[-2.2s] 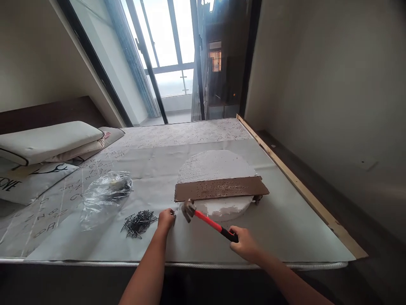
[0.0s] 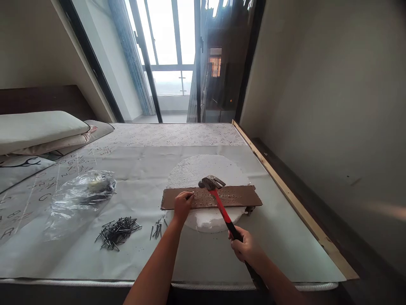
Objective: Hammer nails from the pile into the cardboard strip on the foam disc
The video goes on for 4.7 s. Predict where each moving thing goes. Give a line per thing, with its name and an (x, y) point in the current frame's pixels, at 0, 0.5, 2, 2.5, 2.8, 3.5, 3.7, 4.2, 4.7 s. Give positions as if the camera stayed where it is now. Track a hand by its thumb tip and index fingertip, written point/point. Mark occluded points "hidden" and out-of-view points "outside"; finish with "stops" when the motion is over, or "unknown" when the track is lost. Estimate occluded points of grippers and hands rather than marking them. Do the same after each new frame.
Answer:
claw hammer with red and black handle: (225, 214) (216, 213) (212, 220) (213, 217) (223, 216) (227, 217) (227, 215) (223, 216) (218, 212)
left hand: (194, 195)/(195, 196) (193, 197)/(195, 199) (170, 195)/(173, 188) (152, 220)/(151, 221) (155, 226)/(151, 228) (190, 197)/(192, 196) (195, 196)/(197, 196) stops
right hand: (230, 243)/(232, 239) (220, 233)/(226, 239) (214, 238)/(223, 243) (215, 238)/(220, 248) (223, 235)/(228, 245) (227, 235)/(232, 246) (229, 235)/(233, 246) (226, 237)/(231, 248) (221, 236)/(229, 244)

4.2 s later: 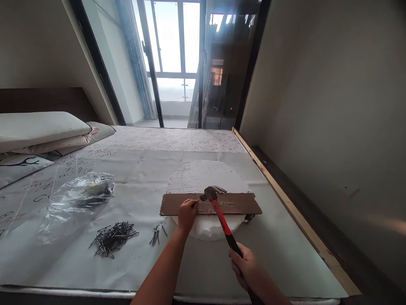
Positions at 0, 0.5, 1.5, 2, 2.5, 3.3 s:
claw hammer with red and black handle: (224, 224) (219, 219) (215, 224) (228, 226) (227, 228) (233, 223)
metal nail: hidden hidden hidden hidden (158, 229) (199, 201)
left hand: (197, 203)/(200, 203) (197, 204)/(199, 204) (167, 199)/(169, 193) unknown
right hand: (227, 246)/(232, 257) (222, 244)/(230, 253) (216, 246)/(225, 253) (227, 247)/(231, 258) (227, 249)/(231, 259) (235, 245)/(238, 257)

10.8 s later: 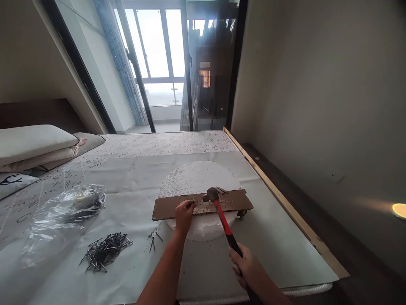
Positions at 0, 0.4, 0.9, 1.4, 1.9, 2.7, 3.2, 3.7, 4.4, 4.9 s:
claw hammer with red and black handle: (225, 224) (223, 224) (220, 223) (220, 213) (213, 225) (212, 230) (221, 228) (218, 227) (227, 221) (227, 222)
left hand: (194, 203)/(196, 202) (196, 203)/(198, 202) (197, 205)/(199, 204) (196, 206)/(199, 205) (195, 207)/(199, 209) (170, 204)/(173, 197) (150, 233)/(150, 234) unknown
right hand: (227, 246)/(231, 256) (226, 247)/(230, 257) (224, 247)/(232, 257) (222, 238)/(230, 249) (218, 242)/(226, 253) (216, 251)/(226, 260) (221, 247)/(227, 259) (220, 249)/(227, 260) (229, 243)/(233, 252) (229, 244)/(234, 254)

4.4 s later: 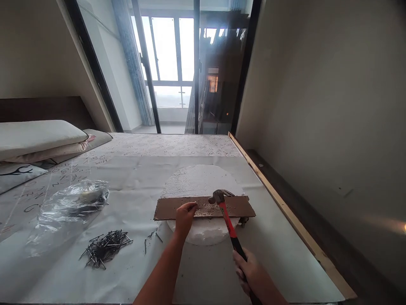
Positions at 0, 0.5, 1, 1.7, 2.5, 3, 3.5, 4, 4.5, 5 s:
claw hammer with red and black handle: (230, 226) (230, 227) (223, 227) (222, 230) (224, 225) (225, 222) (222, 231) (232, 229) (235, 228) (231, 227)
metal nail: hidden hidden hidden hidden hidden hidden hidden (150, 233) (202, 205) (203, 205)
left hand: (197, 206)/(199, 206) (202, 206)/(203, 206) (202, 207)/(204, 207) (199, 209)/(203, 207) (144, 227)/(143, 225) (147, 241)/(145, 242) unknown

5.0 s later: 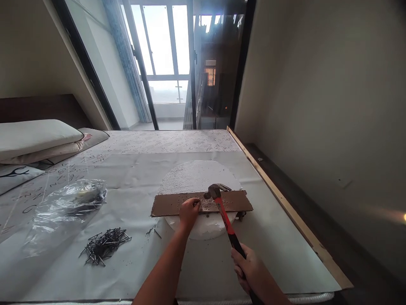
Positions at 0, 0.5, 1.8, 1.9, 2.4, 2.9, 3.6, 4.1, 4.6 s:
claw hammer with red and black handle: (227, 223) (224, 223) (218, 219) (218, 219) (221, 228) (228, 224) (234, 223) (228, 224) (220, 222)
metal nail: hidden hidden hidden hidden (157, 238) (161, 232) (202, 199) (203, 199) (201, 203)
left hand: (199, 202)/(201, 202) (200, 203)/(202, 202) (157, 203)/(160, 198) (146, 208)/(148, 202) (151, 236)/(149, 237) (161, 237)/(161, 235) (202, 201)/(205, 200) (202, 201)/(204, 201) (201, 203)/(204, 205)

